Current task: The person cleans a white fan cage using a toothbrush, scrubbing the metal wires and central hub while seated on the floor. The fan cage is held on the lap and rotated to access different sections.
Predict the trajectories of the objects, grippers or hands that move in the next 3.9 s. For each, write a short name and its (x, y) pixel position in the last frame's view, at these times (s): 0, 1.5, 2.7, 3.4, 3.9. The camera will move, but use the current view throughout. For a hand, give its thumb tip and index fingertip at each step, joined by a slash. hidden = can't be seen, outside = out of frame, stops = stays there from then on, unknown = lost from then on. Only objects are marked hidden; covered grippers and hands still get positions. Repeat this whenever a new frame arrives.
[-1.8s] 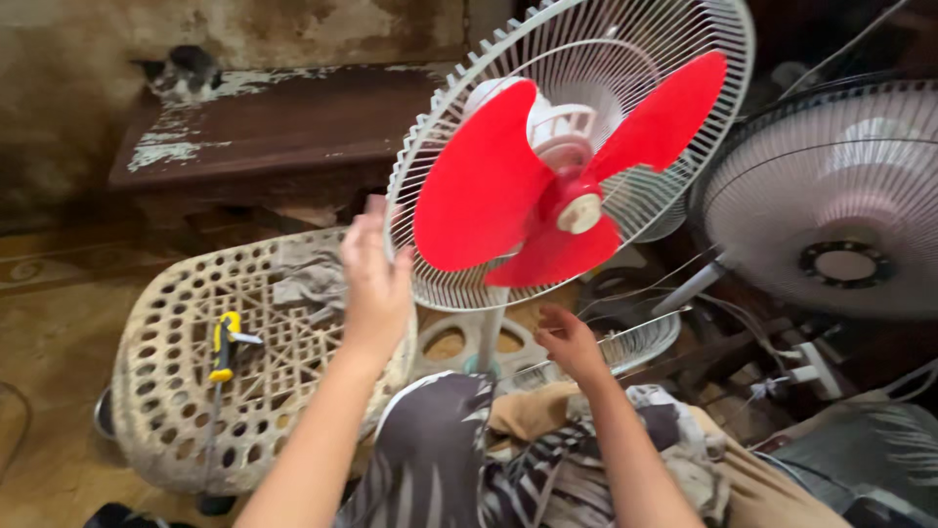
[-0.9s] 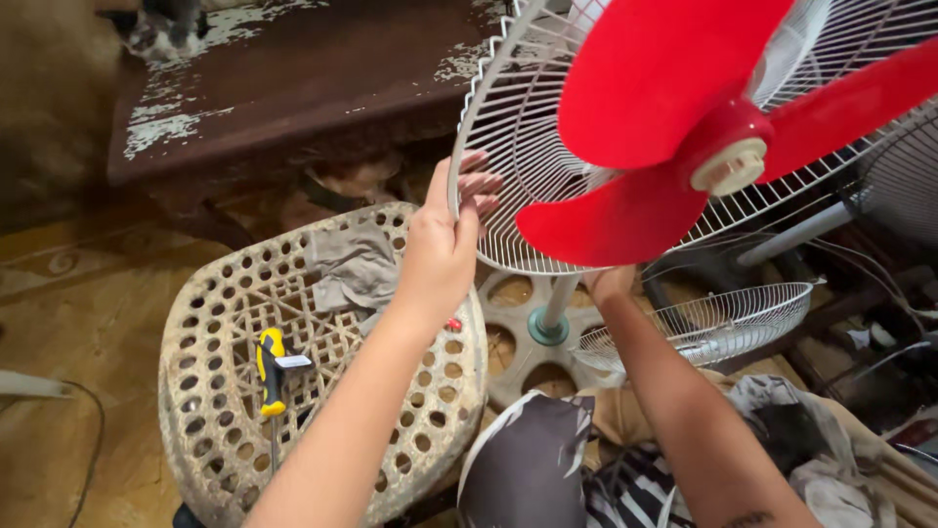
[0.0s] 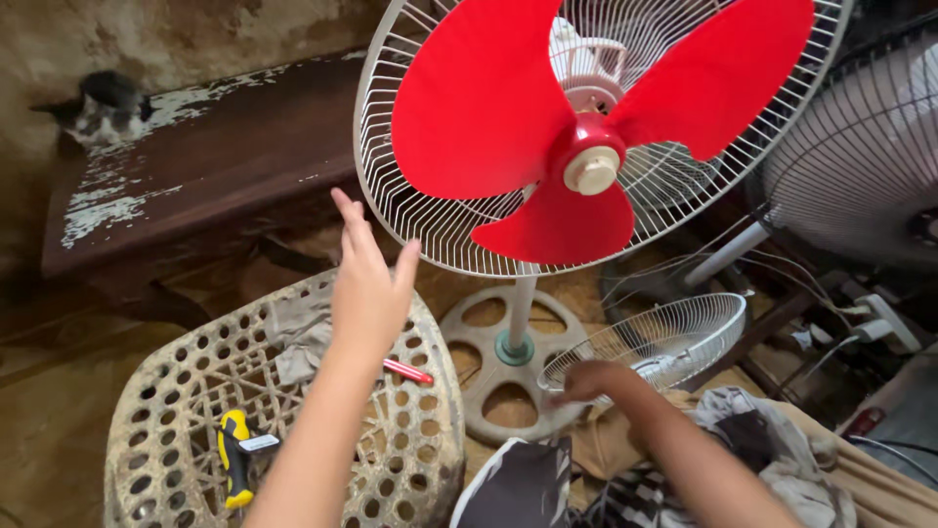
white wire fan cage: (648, 349) outside (240, 519) (278, 422) (314, 440)
left hand: (416, 241)/(329, 189) outside outside outside outside
right hand: (553, 405)/(567, 388) outside (500, 461)/(537, 356) (512, 393)/(516, 338) (556, 321)/(516, 321)

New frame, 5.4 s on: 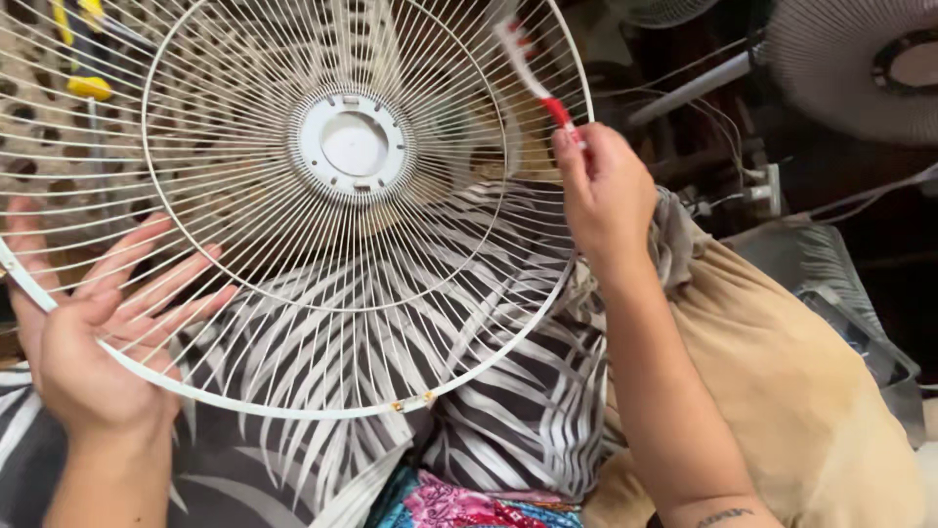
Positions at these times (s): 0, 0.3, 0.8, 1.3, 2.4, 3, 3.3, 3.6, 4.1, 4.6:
white wire fan cage: (330, 154) (334, 170) (246, 144) (210, 161) (255, 173) (284, 158) (253, 161) (243, 172) (243, 174) (263, 167)
red and white toothbrush: (551, 103) (443, 162) (375, 131) (336, 167) (396, 157) (324, 217) (284, 237) (280, 225) (244, 298) (320, 209)
left hand: (106, 296)/(23, 205) (105, 302)/(87, 232) (3, 299)/(37, 244) (59, 299)/outside (102, 299)/outside (120, 290)/outside (127, 323)/outside (123, 331)/outside (105, 324)/outside (119, 326)/outside
right hand: (557, 137)/(570, 150) (470, 183)/(471, 173) (413, 158)/(401, 152) (380, 173)/(371, 175) (432, 175)/(415, 151) (369, 229)/(330, 200) (343, 257)/(304, 236) (334, 257)/(294, 234) (309, 292)/(267, 272) (380, 234)/(341, 209)

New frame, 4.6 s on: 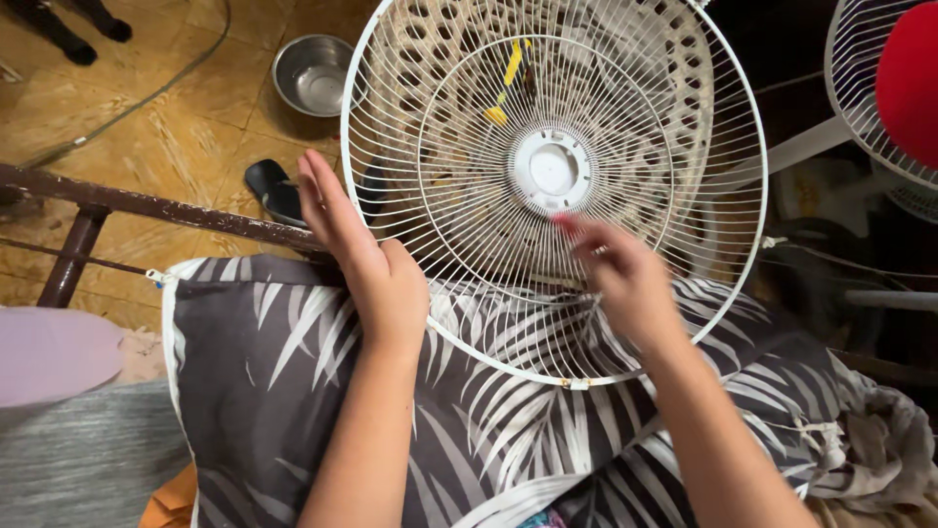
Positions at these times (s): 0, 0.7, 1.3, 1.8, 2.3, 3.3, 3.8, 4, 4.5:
white wire fan cage: (553, 172) (560, 168) (562, 176) (557, 177) (555, 179) (561, 178) (547, 183) (542, 184) (525, 176)
red and white toothbrush: (563, 221) (577, 176) (577, 170) (626, 223) (629, 211) (604, 211) (574, 215) (575, 222) (524, 213)
left hand: (381, 242)/(308, 154) (389, 241)/(359, 147) (392, 249)/(385, 156) (388, 253)/(380, 162) (390, 257)/(385, 170) (390, 257)/(385, 170) (385, 256)/(367, 170) (382, 257)/(357, 169) (375, 253)/(315, 172)
right hand: (583, 262)/(562, 227) (593, 212)/(581, 183) (588, 198)/(577, 170) (651, 240)/(630, 216) (657, 220)/(636, 206) (629, 230)/(613, 217) (597, 237)/(585, 221) (596, 245)/(584, 226) (512, 229)/(524, 205)

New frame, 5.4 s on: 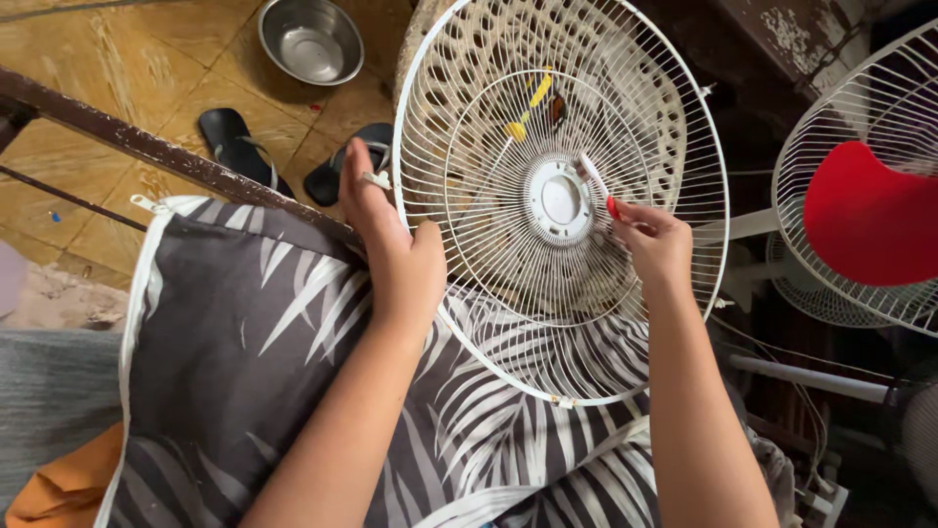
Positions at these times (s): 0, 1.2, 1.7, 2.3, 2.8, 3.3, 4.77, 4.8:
white wire fan cage: (560, 198) (564, 194) (568, 199) (565, 193) (569, 193) (574, 191) (595, 214) (594, 214)
red and white toothbrush: (611, 205) (609, 257) (602, 239) (575, 209) (584, 215) (562, 234) (509, 291) (511, 294)
left hand: (413, 216)/(355, 135) (415, 186)/(397, 146) (411, 194)/(399, 150) (404, 215)/(395, 153) (405, 202)/(391, 157) (400, 220)/(394, 160) (411, 218)/(411, 151) (410, 221)/(408, 151)
right hand: (613, 223)/(618, 201) (601, 279)/(613, 264) (599, 259)/(603, 236) (577, 231)/(584, 214) (586, 238)/(593, 223) (559, 257)/(562, 235) (532, 329)/(522, 301) (528, 334)/(516, 306)

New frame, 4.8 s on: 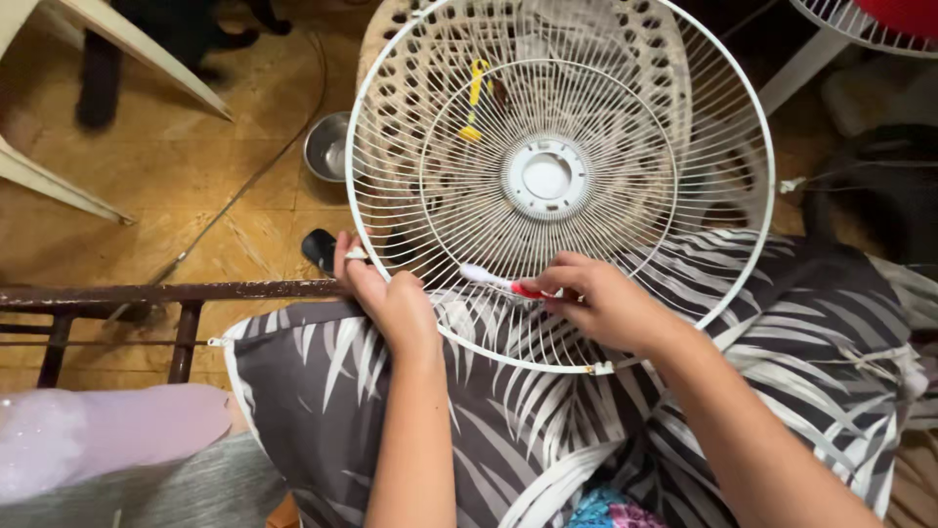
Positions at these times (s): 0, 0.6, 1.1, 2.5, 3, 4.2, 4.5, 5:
white wire fan cage: (555, 176) (555, 166) (556, 160) (559, 166) (566, 170) (571, 161) (565, 171) (560, 175)
red and white toothbrush: (517, 287) (539, 268) (520, 282) (472, 232) (485, 243) (484, 138) (541, 85) (602, 90)
left hand: (408, 278)/(376, 233) (407, 289)/(369, 240) (408, 284)/(378, 240) (409, 289)/(377, 244) (412, 292)/(380, 246) (413, 299)/(383, 258) stops
right hand: (553, 313)/(527, 295) (570, 288)/(544, 262) (542, 300)/(522, 276) (490, 257)/(477, 232) (505, 265)/(491, 243) (503, 163)/(488, 147) (549, 114)/(542, 88) (608, 108)/(607, 92)

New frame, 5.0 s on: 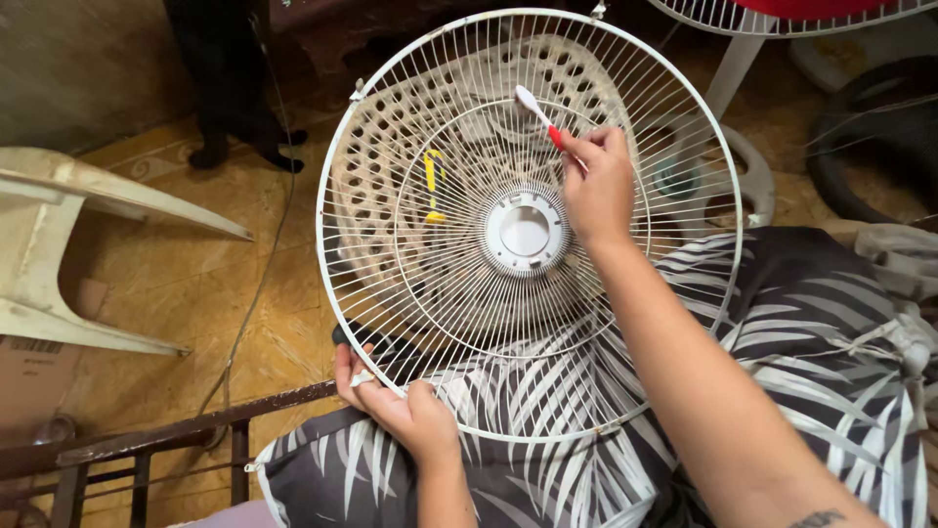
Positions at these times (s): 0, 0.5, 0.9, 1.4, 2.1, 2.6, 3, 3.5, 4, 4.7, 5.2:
white wire fan cage: (528, 227) (527, 228) (521, 225) (538, 241) (527, 228) (525, 228) (524, 233) (527, 239) (526, 245) (534, 243) (542, 246)
red and white toothbrush: (554, 133) (560, 140) (656, 175) (658, 197) (647, 193) (615, 202) (634, 150) (626, 161) (618, 152) (616, 153) (599, 165)
left hand: (412, 379)/(373, 346) (412, 377)/(380, 349) (407, 370)/(369, 343) (530, 297)/(483, 227) (569, 215)/(516, 178) (571, 216)/(517, 178) (567, 216)/(517, 180) (574, 220)/(522, 184) (572, 224)/(522, 186) (576, 224)/(525, 183) (584, 227)/(533, 183)
right hand: (564, 148)/(560, 134) (575, 167)/(562, 144) (668, 199)/(665, 179) (671, 221)/(664, 197) (664, 218)/(659, 199) (636, 219)/(623, 201) (647, 168)/(638, 155) (632, 173)/(626, 161) (638, 168)/(626, 156) (640, 163)/(625, 157) (621, 179)/(600, 172)

